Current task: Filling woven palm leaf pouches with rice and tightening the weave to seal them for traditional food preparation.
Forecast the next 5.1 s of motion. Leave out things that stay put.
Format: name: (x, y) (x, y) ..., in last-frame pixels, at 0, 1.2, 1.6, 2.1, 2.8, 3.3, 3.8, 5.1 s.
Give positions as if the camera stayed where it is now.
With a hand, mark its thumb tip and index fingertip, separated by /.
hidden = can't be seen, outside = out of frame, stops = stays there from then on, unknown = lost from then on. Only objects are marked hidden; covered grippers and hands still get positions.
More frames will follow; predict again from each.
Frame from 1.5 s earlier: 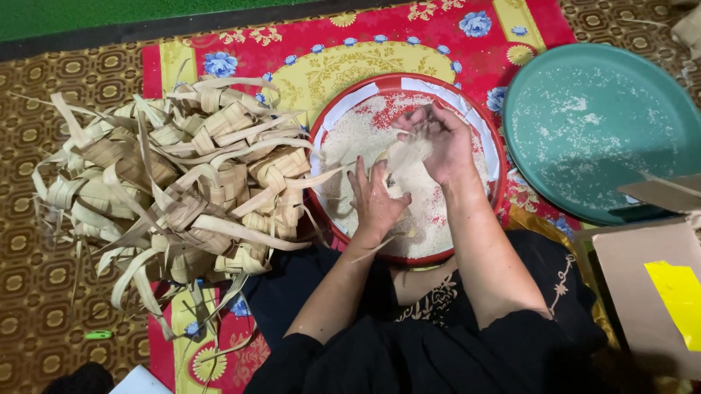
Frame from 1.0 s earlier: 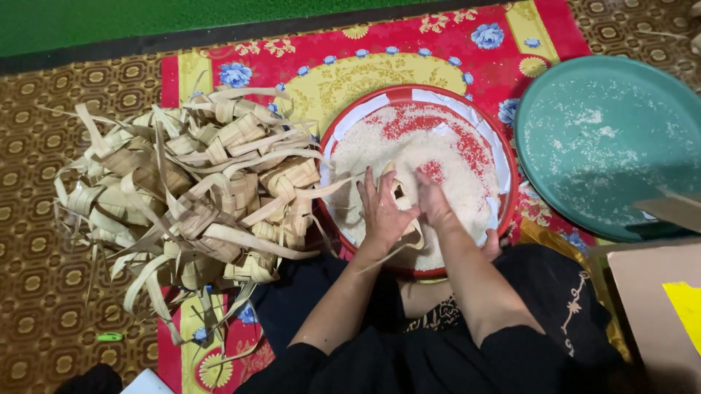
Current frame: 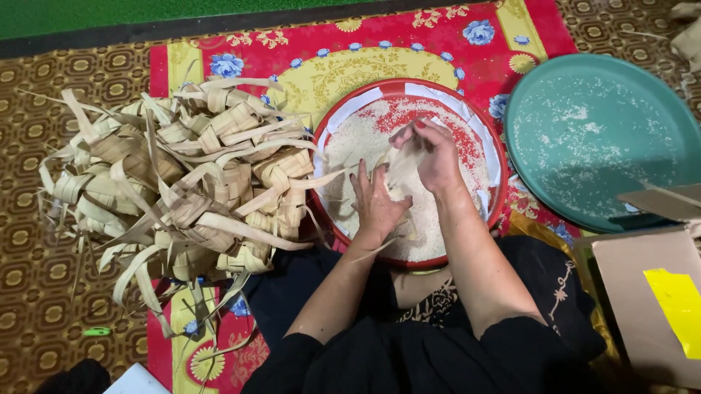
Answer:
right hand: (421, 122)/(409, 133) (437, 112)/(421, 126) (437, 129)/(418, 130) (388, 167)/(384, 149) (434, 140)/(424, 150) (433, 112)/(421, 124) (409, 197)/(409, 179) (408, 198)/(408, 178)

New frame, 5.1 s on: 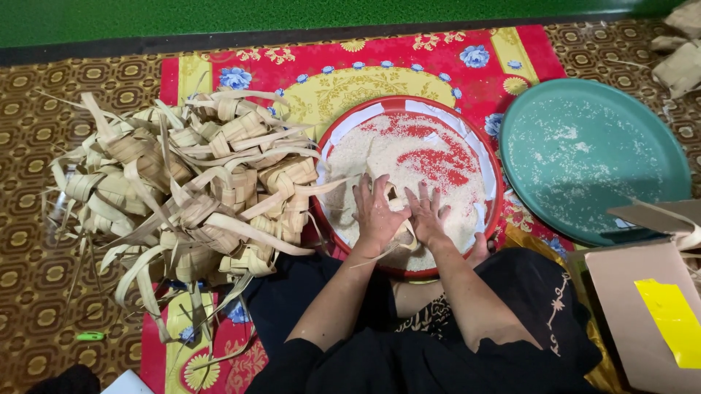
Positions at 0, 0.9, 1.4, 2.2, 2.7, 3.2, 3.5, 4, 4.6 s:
left hand: (407, 207)/(388, 177) (407, 207)/(388, 177) (407, 206)/(387, 176) (408, 205)/(388, 175) (410, 206)/(391, 176) (413, 208)/(393, 177) (415, 206)/(396, 177) (415, 218)/(404, 179) (416, 220)/(406, 178)
right hand: (407, 208)/(406, 188) (406, 207)/(406, 188) (406, 208)/(405, 187) (405, 205)/(404, 186) (435, 203)/(456, 190) (448, 189)/(477, 178) (410, 185)/(421, 164) (408, 160)/(419, 137) (385, 138)/(397, 115)

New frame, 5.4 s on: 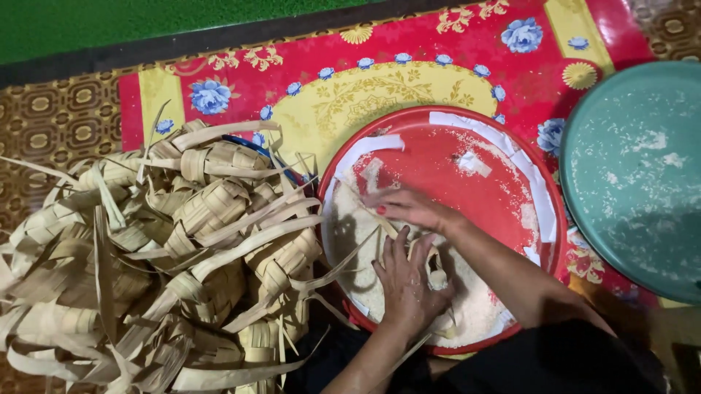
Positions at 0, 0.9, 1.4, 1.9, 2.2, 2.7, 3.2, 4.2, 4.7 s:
woven palm leaf pouch: (436, 276) (416, 271) (418, 274) (427, 279) stops
left hand: (454, 286)/(434, 234) (428, 276)/(417, 237) (442, 279)/(419, 232) (445, 288)/(419, 245) stops
right hand: (382, 205)/(364, 195) (449, 288)/(446, 264) (471, 250)/(473, 240) (486, 225)/(466, 224) (500, 201)/(478, 214) (476, 239)/(459, 221) (491, 215)/(469, 217) (443, 230)/(428, 234) (478, 204)/(461, 221)

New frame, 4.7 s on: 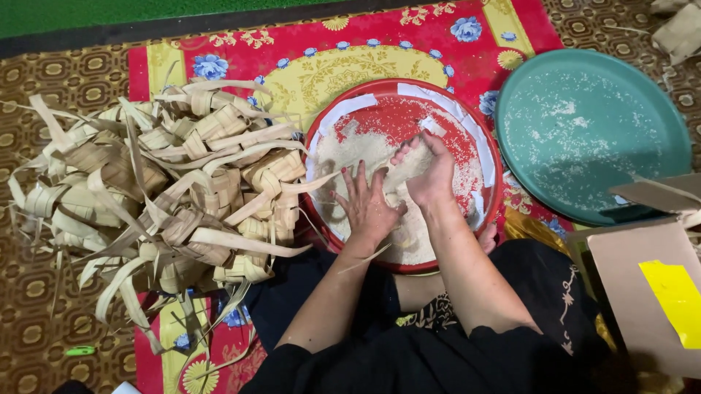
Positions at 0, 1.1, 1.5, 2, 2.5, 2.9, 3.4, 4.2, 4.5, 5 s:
right hand: (428, 132)/(416, 144) (431, 137)/(417, 145) (413, 186)/(415, 178) (392, 263)/(400, 263) (422, 206)/(413, 198) (410, 180)/(425, 174) (439, 133)/(424, 140) (408, 182)/(404, 181) (428, 174)/(421, 180) (415, 149)/(405, 155)

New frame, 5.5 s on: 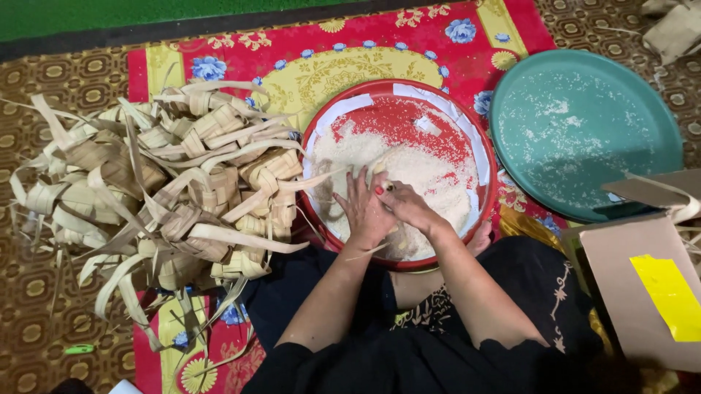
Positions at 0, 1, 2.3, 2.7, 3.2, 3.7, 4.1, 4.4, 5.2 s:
right hand: (373, 185)/(383, 190) (401, 198)/(401, 205) (419, 173)/(408, 173) (430, 172)/(422, 180) (402, 166)/(394, 164) (400, 247)/(397, 239) (385, 262)/(392, 260) (410, 237)/(411, 238) (389, 186)/(386, 161)

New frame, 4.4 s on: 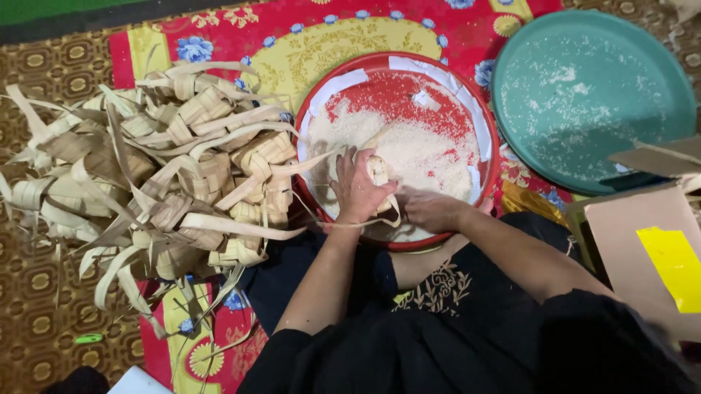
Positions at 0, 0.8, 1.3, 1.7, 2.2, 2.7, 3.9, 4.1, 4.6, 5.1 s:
left hand: (400, 183)/(373, 152) (392, 193)/(371, 153) (394, 186)/(371, 158) (401, 191)/(380, 148) (403, 195)/(387, 160) (401, 194)/(382, 160) (401, 192)/(384, 163) (402, 195)/(380, 156) (381, 193)/(369, 147) (399, 202)/(376, 169)
right hand: (405, 219)/(406, 219) (380, 167)/(377, 141) (388, 176)/(383, 157) (390, 174)/(392, 159) (435, 169)/(452, 159) (418, 151)/(411, 152) (406, 163)/(401, 162) (417, 143)/(405, 146) (373, 185)/(379, 184) (389, 177)/(386, 178)

